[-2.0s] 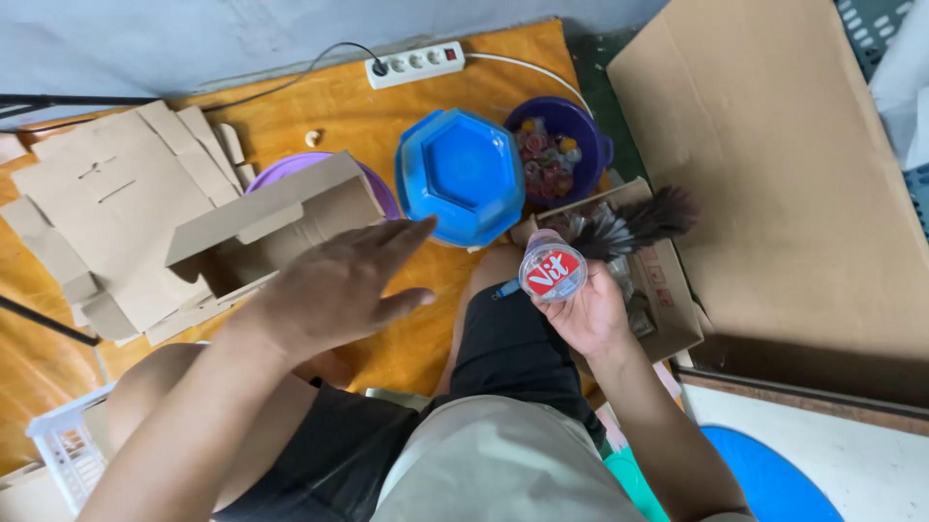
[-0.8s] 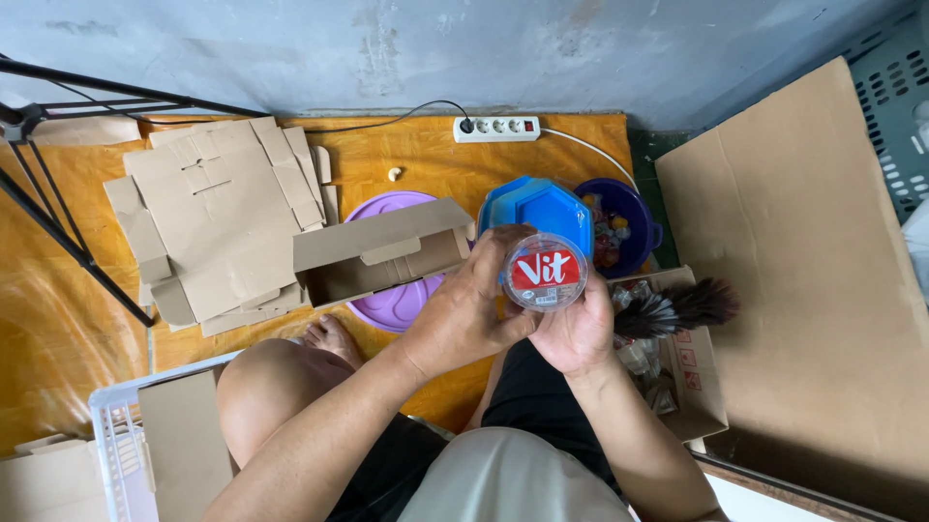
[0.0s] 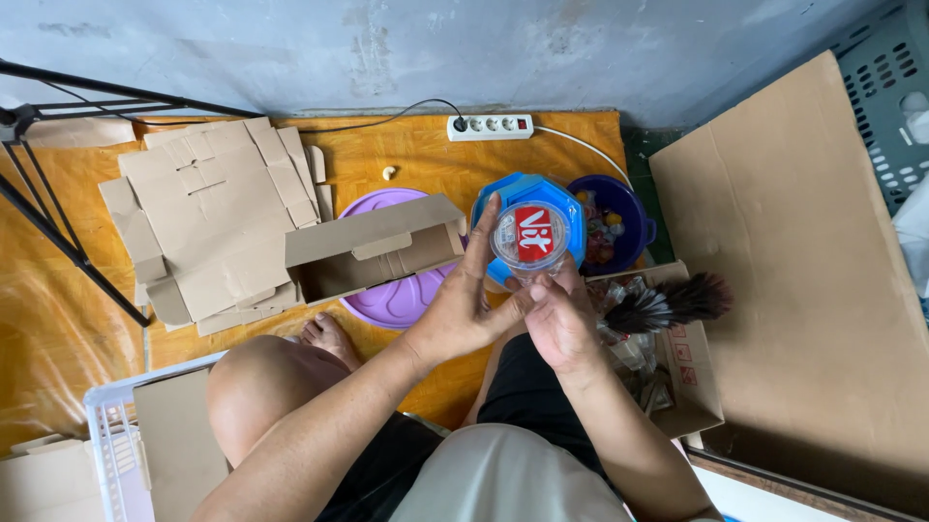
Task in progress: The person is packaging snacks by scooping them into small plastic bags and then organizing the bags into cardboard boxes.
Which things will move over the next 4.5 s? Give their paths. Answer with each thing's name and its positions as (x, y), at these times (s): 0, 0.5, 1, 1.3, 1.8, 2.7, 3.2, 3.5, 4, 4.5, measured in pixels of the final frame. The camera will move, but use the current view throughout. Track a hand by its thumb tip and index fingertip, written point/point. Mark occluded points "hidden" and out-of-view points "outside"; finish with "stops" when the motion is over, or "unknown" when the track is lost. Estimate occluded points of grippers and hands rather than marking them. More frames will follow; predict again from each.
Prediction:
clear Vit water cup with red label: (531, 241) (534, 257) (528, 264) (528, 266) (527, 268) (526, 270) (523, 278) (519, 283) (515, 287) (511, 284)
left hand: (533, 291)/(490, 194) (541, 300)/(503, 193) (533, 310)/(504, 202) (528, 313)/(502, 206) (521, 305)/(497, 205) (519, 292)/(514, 223) (523, 270)/(536, 241) (523, 267)/(537, 247) (514, 261)/(533, 243) (515, 270)/(526, 244)
right hand: (538, 277)/(540, 235) (530, 297)/(552, 238) (542, 306)/(566, 224) (555, 298)/(562, 223) (549, 297)/(554, 235) (545, 285)/(546, 247) (545, 275)/(545, 243) (543, 274)/(542, 251) (540, 271)/(537, 251) (537, 273)/(535, 247)

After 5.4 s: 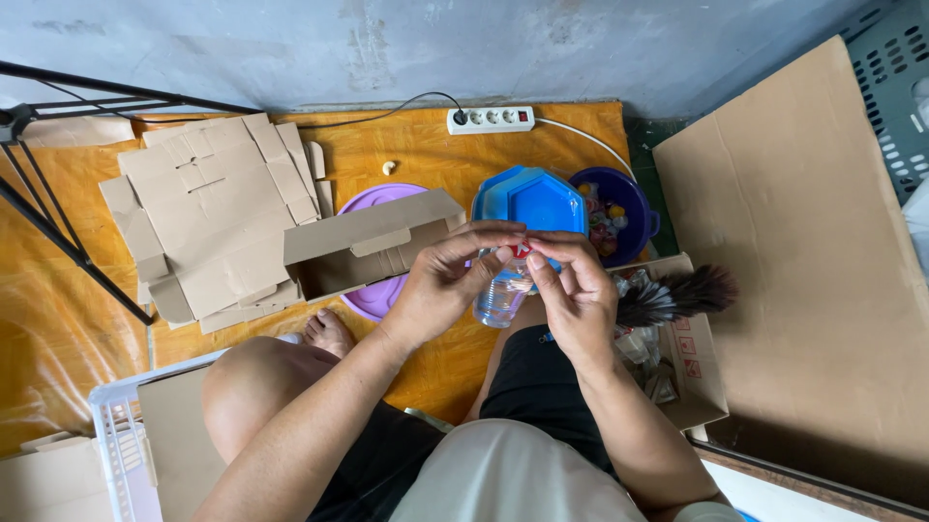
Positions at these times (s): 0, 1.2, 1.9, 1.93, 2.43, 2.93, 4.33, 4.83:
clear Vit water cup with red label: (504, 286) (509, 258) (421, 244) (420, 243) (419, 241) (409, 244) (428, 239) (428, 239)
left hand: (507, 251)/(523, 235) (427, 254)/(406, 190) (387, 236)/(396, 230) (386, 236)/(395, 230) (384, 235)/(398, 235) (378, 238)/(397, 233) unknown
right hand: (527, 262)/(526, 247) (504, 267)/(520, 221) (406, 264)/(414, 218) (406, 262)/(413, 218) (423, 252)/(426, 232) (400, 255)/(408, 233) (598, 218)/(595, 215) (588, 212)/(589, 215)

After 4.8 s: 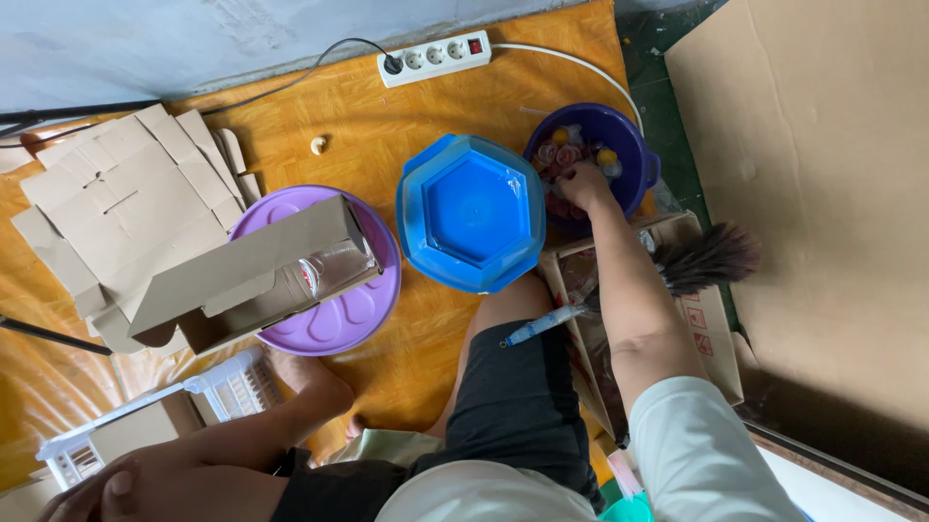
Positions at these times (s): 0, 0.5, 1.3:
right hand: (558, 177)/(563, 176) (543, 198)/(554, 191) (587, 168)/(577, 165)

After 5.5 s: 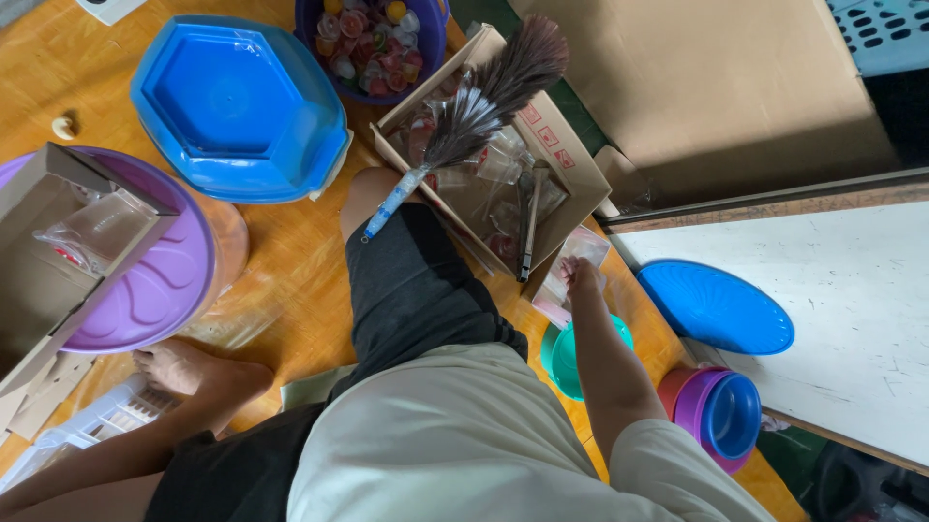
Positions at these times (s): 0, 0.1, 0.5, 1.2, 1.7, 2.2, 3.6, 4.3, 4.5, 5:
small clear zip bag: (572, 271) (573, 271) (577, 268) (550, 126) outside outside outside outside outside outside
right hand: (587, 261)/(578, 264) (581, 261)/(579, 264) (585, 264)/(584, 262) (539, 147)/(544, 133) outside outside outside outside outside outside

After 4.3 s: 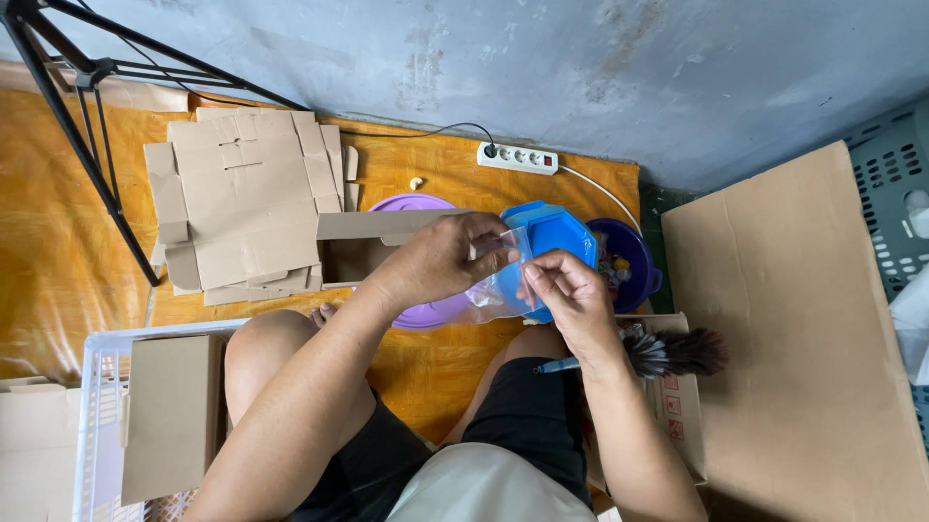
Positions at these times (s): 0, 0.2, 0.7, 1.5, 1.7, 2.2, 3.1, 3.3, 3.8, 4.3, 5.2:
small clear zip bag: (501, 277) (505, 271) (500, 266) (502, 269) (503, 271) (503, 270) (535, 235) (518, 254) (511, 251) (512, 250) (526, 264)
blue hexagonal container lid: (547, 248) (547, 248) (547, 248) (547, 248) (547, 248) (547, 248) (547, 248) (547, 248) (544, 264) (544, 258) (657, 348)
left hand: (506, 257)/(507, 244) (507, 254)/(507, 227) (508, 242)/(504, 243) (511, 242)/(510, 250) (512, 245)/(512, 250) (515, 239)/(506, 213) (505, 258)/(503, 251) (501, 255)/(518, 231) (483, 219)/(504, 206) (476, 216)/(495, 204) (494, 234)/(512, 218)
right hand: (527, 273)/(523, 272) (533, 268)/(533, 266) (528, 265)/(546, 249) (521, 260)/(525, 249) (518, 261)/(525, 254) (519, 266)/(524, 259) (564, 255)/(568, 252) (532, 266)/(531, 261) (591, 275)/(606, 278) (587, 274)/(599, 278) (688, 372)/(689, 387)

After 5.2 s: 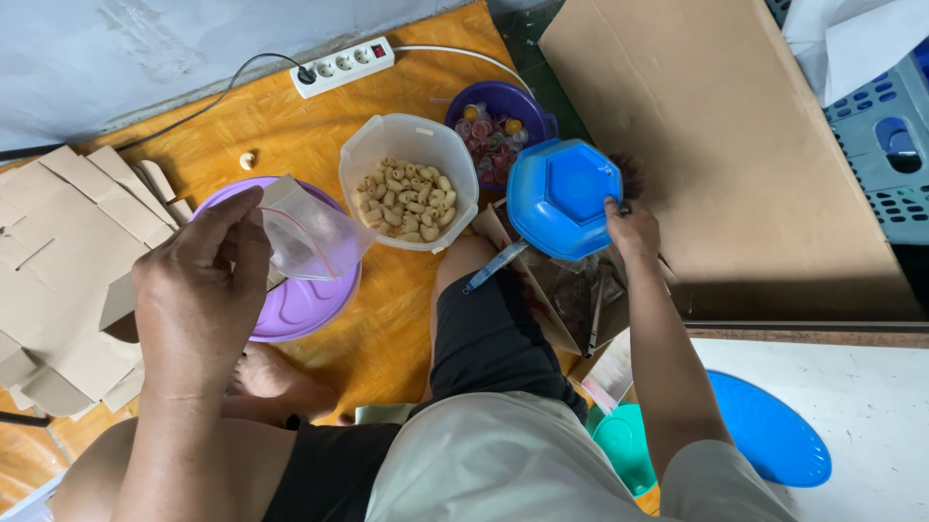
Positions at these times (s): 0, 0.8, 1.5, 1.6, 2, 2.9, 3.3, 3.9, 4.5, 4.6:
small clear zip bag: (311, 235) (311, 236) (243, 245) (237, 242) (243, 230) (201, 129) (236, 132) (210, 200) (297, 192) (323, 219)
blue hexagonal container lid: (565, 199) (541, 202) stops
metal tongs: (597, 310) (594, 294) (622, 301) (634, 303) (436, 273) (252, 176) (249, 195) (241, 247) (304, 220) (330, 239)
left hand: (243, 229)/(251, 200) (242, 230)/(252, 201) (180, 235)/(175, 204) (169, 230)/(166, 202) (185, 202)/(177, 178) (234, 209)/(188, 143) (113, 211)/(93, 155) (9, 195)/(104, 128) (312, 264)/(90, 129) (348, 289)/(227, 138)
right hand: (610, 200)/(621, 211) (583, 331)/(600, 309) (651, 319)/(665, 323) (671, 317)/(682, 331) (541, 324)/(524, 277) (364, 248)/(371, 206) (375, 247)/(362, 200) (368, 286)/(348, 236) (430, 251)/(404, 205) (437, 255)/(406, 210)

